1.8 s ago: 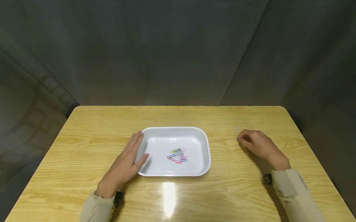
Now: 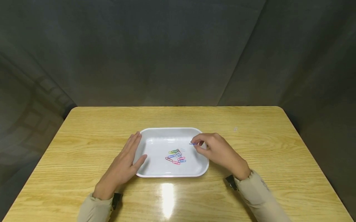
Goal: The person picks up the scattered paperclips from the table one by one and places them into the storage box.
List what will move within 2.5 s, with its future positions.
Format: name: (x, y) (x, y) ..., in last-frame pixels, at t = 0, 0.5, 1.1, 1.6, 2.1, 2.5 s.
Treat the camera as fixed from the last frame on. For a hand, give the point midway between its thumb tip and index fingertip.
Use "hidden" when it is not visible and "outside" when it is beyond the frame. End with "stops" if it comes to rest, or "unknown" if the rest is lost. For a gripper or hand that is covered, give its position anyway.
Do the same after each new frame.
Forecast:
blue paperclip: (193, 144) (184, 152) (176, 160) (174, 163) (174, 166) (174, 166)
right hand: (196, 146) (185, 154) (177, 161) (175, 164) (176, 163) (176, 157)

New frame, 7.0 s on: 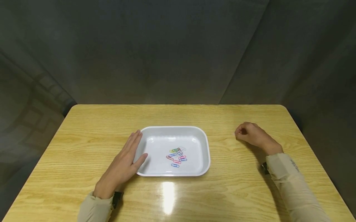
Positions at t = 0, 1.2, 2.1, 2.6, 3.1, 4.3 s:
pale pink paperclip: hidden (233, 133) (221, 136) (206, 140) (188, 145) (178, 157)
right hand: (240, 136) (236, 136) (224, 139) (209, 142) (189, 148) (179, 158)

